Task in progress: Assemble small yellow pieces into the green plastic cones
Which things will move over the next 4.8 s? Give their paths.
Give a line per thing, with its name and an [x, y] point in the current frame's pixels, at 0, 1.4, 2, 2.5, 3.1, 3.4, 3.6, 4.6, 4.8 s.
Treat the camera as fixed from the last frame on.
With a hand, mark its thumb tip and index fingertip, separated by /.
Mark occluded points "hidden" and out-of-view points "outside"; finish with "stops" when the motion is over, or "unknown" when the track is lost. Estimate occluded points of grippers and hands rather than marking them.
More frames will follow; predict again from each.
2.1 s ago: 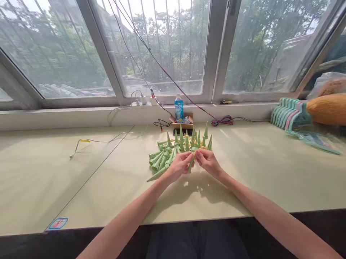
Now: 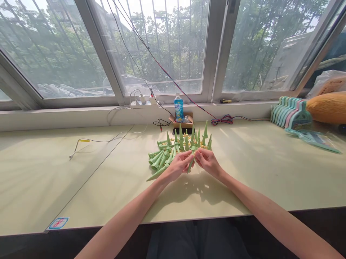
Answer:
small yellow piece: [194, 155] [194, 152] [194, 152] [194, 153] [195, 153] [194, 153] [194, 153] [199, 147] [197, 150]
left hand: [195, 155]/[198, 161] [193, 151]/[193, 158] [194, 152]/[199, 154] [194, 153]/[198, 157] [195, 153]/[200, 155] [194, 153]/[199, 155] [195, 152]/[198, 157] [194, 151]/[191, 145] [195, 154]/[192, 148]
right hand: [196, 152]/[201, 161] [195, 153]/[199, 159] [194, 154]/[192, 154] [195, 154]/[193, 156] [195, 154]/[193, 156] [195, 154]/[194, 155] [195, 154]/[194, 155] [200, 148]/[199, 147] [198, 149]/[203, 158]

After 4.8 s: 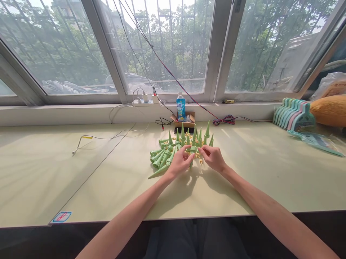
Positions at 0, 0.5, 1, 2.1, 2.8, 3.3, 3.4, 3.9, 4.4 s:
green plastic cone: [191, 161] [194, 168] [194, 169] [194, 167] [194, 167] [194, 168] [195, 168] [196, 166] [193, 163]
small yellow piece: [198, 150] [200, 160] [198, 161] [196, 153] [199, 148] stops
left hand: [197, 154]/[193, 147] [199, 162]/[197, 154] [197, 163]/[197, 157] [195, 156]/[197, 159] [194, 158]/[197, 150] [194, 159]/[197, 155] [194, 159]/[197, 155] [194, 157]/[199, 153] [191, 151]/[192, 149]
right hand: [199, 149]/[205, 157] [200, 160]/[200, 161] [201, 159]/[201, 161] [197, 152]/[199, 157] [200, 148]/[201, 151] [200, 148]/[202, 154] [200, 148]/[202, 154] [201, 148]/[201, 153] [201, 146]/[203, 151]

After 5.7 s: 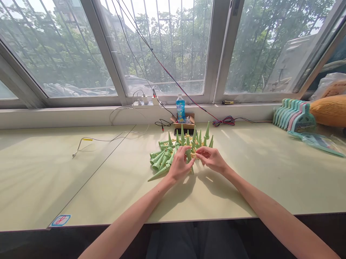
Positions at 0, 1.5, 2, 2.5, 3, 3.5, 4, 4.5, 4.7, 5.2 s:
right hand: [196, 155]/[197, 156] [196, 155]/[197, 158] [196, 155]/[196, 157] [196, 154]/[198, 158] [197, 152]/[204, 161] [196, 153]/[200, 160] [197, 152]/[203, 162] [197, 153]/[200, 159] [197, 152]/[204, 162] [195, 155]/[198, 158]

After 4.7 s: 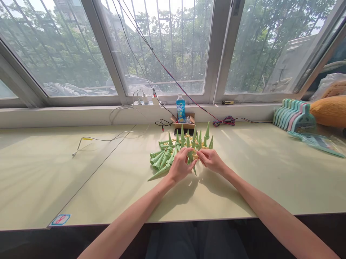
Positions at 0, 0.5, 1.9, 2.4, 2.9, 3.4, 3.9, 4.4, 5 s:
right hand: [197, 152]/[204, 162] [195, 155]/[198, 158] [195, 155]/[202, 162] [195, 156]/[197, 159] [196, 154]/[204, 162] [195, 156]/[200, 161] [195, 155]/[200, 161] [195, 156]/[199, 159] [195, 156]/[196, 157]

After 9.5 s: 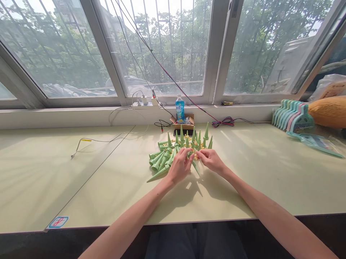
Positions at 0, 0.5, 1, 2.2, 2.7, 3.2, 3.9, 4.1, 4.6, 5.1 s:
green plastic cone: [195, 166] [200, 154] [195, 150] [189, 156] [187, 159] [187, 160] [187, 161] [187, 161] [187, 161] [190, 157]
left hand: [193, 156]/[195, 152] [196, 160]/[197, 152] [194, 159]/[193, 155] [195, 157]/[196, 153] [195, 157]/[197, 156] [195, 158]/[197, 157] [195, 158]/[197, 159] [195, 158]/[197, 160] [195, 159]/[197, 160] [196, 159]/[197, 154]
right hand: [196, 152]/[201, 161] [200, 146]/[207, 157] [200, 146]/[203, 154] [197, 153]/[198, 158] [197, 154]/[199, 158] [197, 154]/[200, 160] [196, 154]/[200, 160] [196, 155]/[200, 160] [196, 155]/[199, 160] [198, 152]/[201, 159]

